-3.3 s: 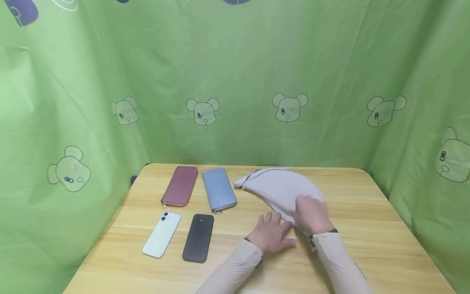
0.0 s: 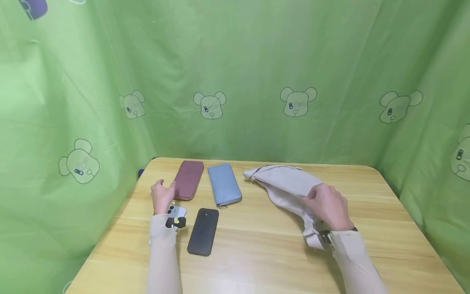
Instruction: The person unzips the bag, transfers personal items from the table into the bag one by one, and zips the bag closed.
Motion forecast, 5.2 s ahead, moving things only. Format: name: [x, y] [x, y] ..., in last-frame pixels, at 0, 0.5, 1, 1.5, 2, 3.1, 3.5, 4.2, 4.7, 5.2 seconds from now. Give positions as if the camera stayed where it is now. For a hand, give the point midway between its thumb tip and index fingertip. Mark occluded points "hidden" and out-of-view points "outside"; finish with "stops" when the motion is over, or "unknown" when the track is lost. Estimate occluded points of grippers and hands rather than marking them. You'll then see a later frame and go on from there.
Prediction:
maroon zip wallet: [187, 180] [187, 179] [186, 181] [187, 181] [187, 179] [211, 172] [223, 175] [237, 187] [250, 194] [259, 193]
left hand: [181, 180] [188, 190] [190, 190] [190, 187] [191, 185] [212, 178] [221, 179] [234, 187] [245, 192] [253, 193]

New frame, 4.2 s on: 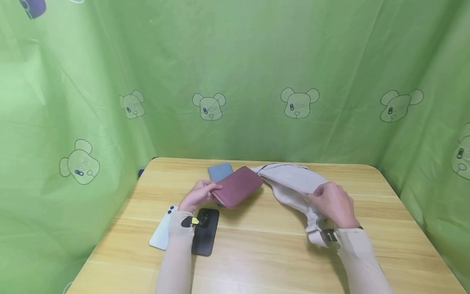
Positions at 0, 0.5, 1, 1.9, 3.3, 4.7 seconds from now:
maroon zip wallet: [237, 187] [250, 194] [259, 193] [269, 190] [271, 199] [271, 201]
left hand: [234, 187] [245, 192] [254, 192] [269, 192] [277, 200] [284, 205]
right hand: [320, 196] [316, 198] [312, 199] [305, 201] [295, 206] [300, 201]

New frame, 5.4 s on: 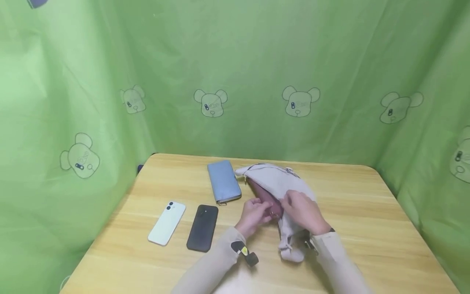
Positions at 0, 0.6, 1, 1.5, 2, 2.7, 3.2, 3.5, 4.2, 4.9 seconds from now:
light gray fabric waist bag: [283, 185] [287, 183] [288, 185] [291, 183] [287, 185] [285, 185] [283, 186] [284, 185] [286, 185] [288, 173]
maroon zip wallet: [267, 199] [274, 199] [273, 199] [275, 201] [275, 200] [269, 200] [269, 197] [268, 198] [270, 196] [281, 169]
left hand: [278, 201] [277, 196] [281, 200] [281, 202] [280, 200] [279, 200] [280, 201] [280, 201] [279, 197] [290, 179]
right hand: [295, 202] [302, 195] [301, 199] [307, 207] [304, 197] [295, 201] [292, 198] [291, 199] [292, 196] [299, 176]

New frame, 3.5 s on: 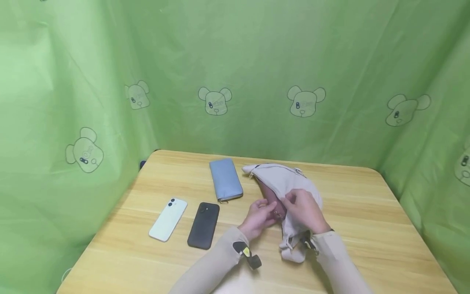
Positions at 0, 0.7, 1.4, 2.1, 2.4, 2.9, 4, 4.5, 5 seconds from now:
light gray fabric waist bag: [287, 185] [289, 185] [292, 173] [296, 185] [297, 189] [290, 184] [293, 184] [290, 183] [289, 183]
maroon zip wallet: [271, 198] [273, 196] [285, 169] [322, 191] [313, 204] [297, 205] hidden hidden hidden
left hand: [283, 201] [282, 197] [293, 179] [316, 208] [305, 213] [292, 208] [302, 212] [300, 206] [300, 206]
right hand: [294, 199] [295, 196] [303, 176] [319, 195] [318, 200] [320, 196] [318, 192] [312, 190] [311, 192]

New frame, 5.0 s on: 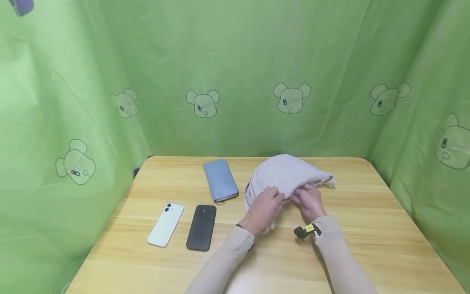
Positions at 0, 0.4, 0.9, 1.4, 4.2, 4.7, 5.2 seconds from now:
light gray fabric waist bag: [281, 178] [281, 178] [279, 177] [279, 178] hidden hidden [292, 175]
light blue zip wallet: [221, 180] [221, 180] [221, 180] [221, 180] [215, 179] [211, 174] [226, 160]
left hand: [293, 200] [286, 202] [280, 202] [281, 204] unknown
right hand: [304, 185] [302, 185] [313, 184] [327, 175] [235, 179] [231, 173] [248, 160]

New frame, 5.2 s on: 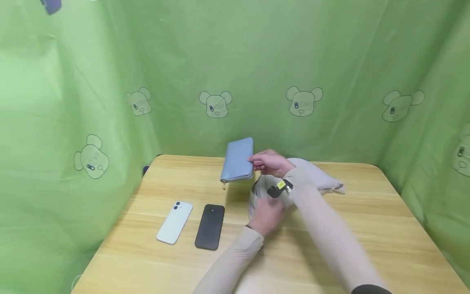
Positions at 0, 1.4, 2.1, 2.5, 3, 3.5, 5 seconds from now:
light gray fabric waist bag: [303, 177] [290, 178] stops
light blue zip wallet: [238, 160] [330, 207] [320, 207] [313, 206] [309, 198] [311, 193] hidden
left hand: [291, 210] [290, 197] [291, 195] [293, 196] [294, 198] [298, 201] [291, 209]
right hand: [260, 161] [354, 214] unknown

